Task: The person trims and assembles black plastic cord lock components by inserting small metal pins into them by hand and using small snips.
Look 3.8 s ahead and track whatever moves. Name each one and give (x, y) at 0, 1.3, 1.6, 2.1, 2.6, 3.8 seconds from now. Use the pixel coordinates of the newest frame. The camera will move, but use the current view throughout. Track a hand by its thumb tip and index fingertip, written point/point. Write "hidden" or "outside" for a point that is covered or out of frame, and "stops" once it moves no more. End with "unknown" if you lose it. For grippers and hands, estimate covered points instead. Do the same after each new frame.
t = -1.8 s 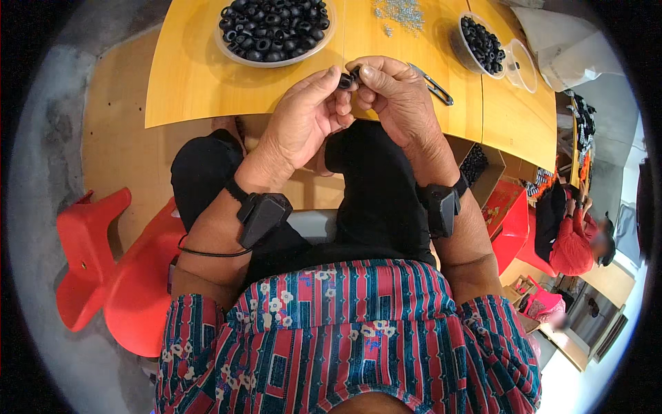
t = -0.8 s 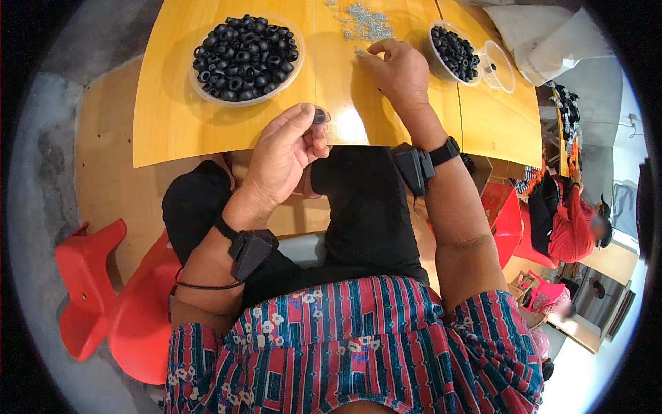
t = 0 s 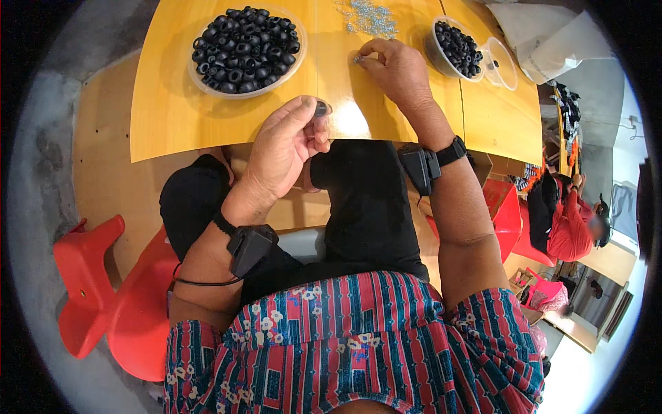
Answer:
black round cord lock housing: (321, 109) (334, 96) stops
small metal spring: (359, 60) (339, 83) stops
small metal spring: (357, 59) (333, 83) stops
left hand: (304, 98)/(323, 112) (335, 102)/(331, 94) (330, 101)/(326, 91) (329, 100)/(326, 93) stops
right hand: (365, 61)/(367, 52) (345, 88)/(350, 81) (340, 90)/(344, 84) (336, 93)/(333, 82) (338, 95)/(337, 90) (342, 92)/(340, 84)

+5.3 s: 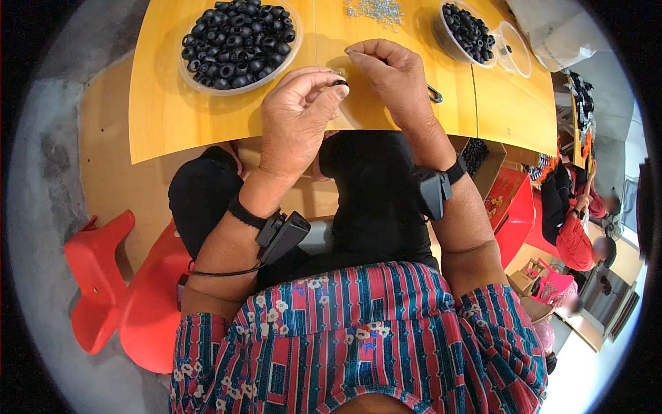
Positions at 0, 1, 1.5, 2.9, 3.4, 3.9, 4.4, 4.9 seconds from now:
small metal spring: (349, 52) (354, 63) (356, 69) hidden hidden hidden hidden hidden
left hand: (344, 90)/(339, 85) (348, 100)/(342, 88) (334, 89)/(331, 80) (326, 83)/(341, 93) (321, 76)/(339, 93) (316, 70)/(332, 92) (325, 76)/(340, 87) (331, 78)/(345, 82)
right hand: (353, 58)/(350, 55) (349, 75)/(344, 86) (365, 69)/(355, 77) (347, 92)/(348, 84) (343, 97)/(348, 82) (345, 86)/(345, 80) (350, 83)/(345, 77) (353, 78)/(351, 75)

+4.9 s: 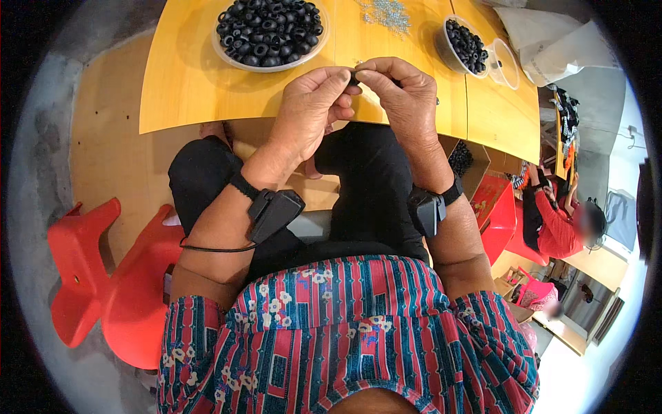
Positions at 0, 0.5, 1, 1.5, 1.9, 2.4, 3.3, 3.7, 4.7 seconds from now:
small black cord lock plunger: hidden hidden hidden (381, 72) (383, 73) (402, 72) (376, 75) (372, 72) (368, 75)
right hand: (362, 75)/(360, 73) (372, 79)/(368, 69) (385, 75)/(378, 67) (374, 76)/(364, 62) (390, 72)/(367, 60) (408, 73)/(392, 59) (383, 77)/(374, 65) (375, 78)/(370, 65) (371, 80)/(367, 71)

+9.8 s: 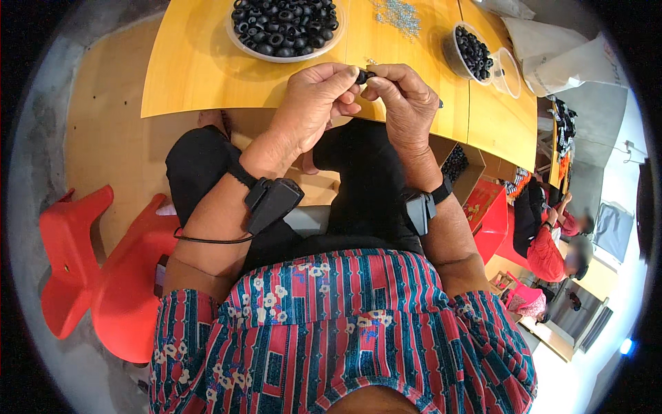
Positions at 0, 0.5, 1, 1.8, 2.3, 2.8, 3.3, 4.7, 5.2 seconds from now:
left hand: (352, 69)/(360, 78) (351, 77)/(361, 78) (351, 82)/(359, 81) (355, 80)/(362, 79) stops
right hand: (371, 80)/(373, 76) (373, 79)/(373, 71) (371, 84)/(372, 80) (382, 81)/(373, 75) (381, 78)/(366, 71) (382, 77)/(361, 62) (380, 78)/(360, 63) (372, 72)/(360, 69) (374, 70)/(358, 62)

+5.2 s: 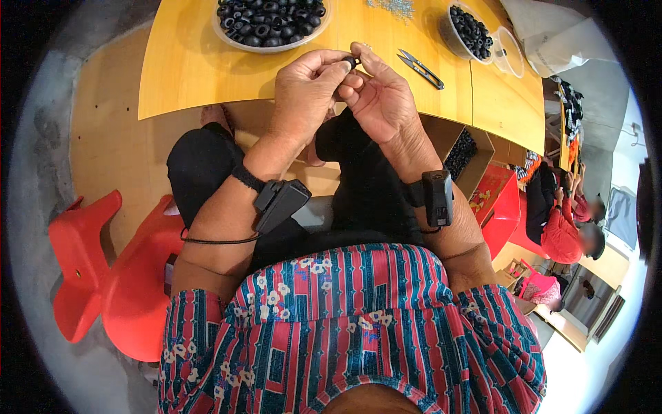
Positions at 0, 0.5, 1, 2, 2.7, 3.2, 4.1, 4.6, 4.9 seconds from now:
left hand: (344, 65)/(349, 59) (334, 61)/(346, 58) (344, 66)/(347, 60) (338, 66)/(347, 62) (337, 56)/(336, 77) (333, 54)/(333, 74) (326, 56)/(337, 74) (362, 83)/(350, 58) (361, 85)/(352, 65)
right hand: (368, 56)/(350, 49) (368, 52)/(348, 47) (367, 56)/(347, 49) (353, 70)/(356, 46) (337, 83)/(355, 39) (335, 79)/(340, 56) (344, 74)/(343, 59) (354, 78)/(345, 66) (351, 82)/(342, 72)

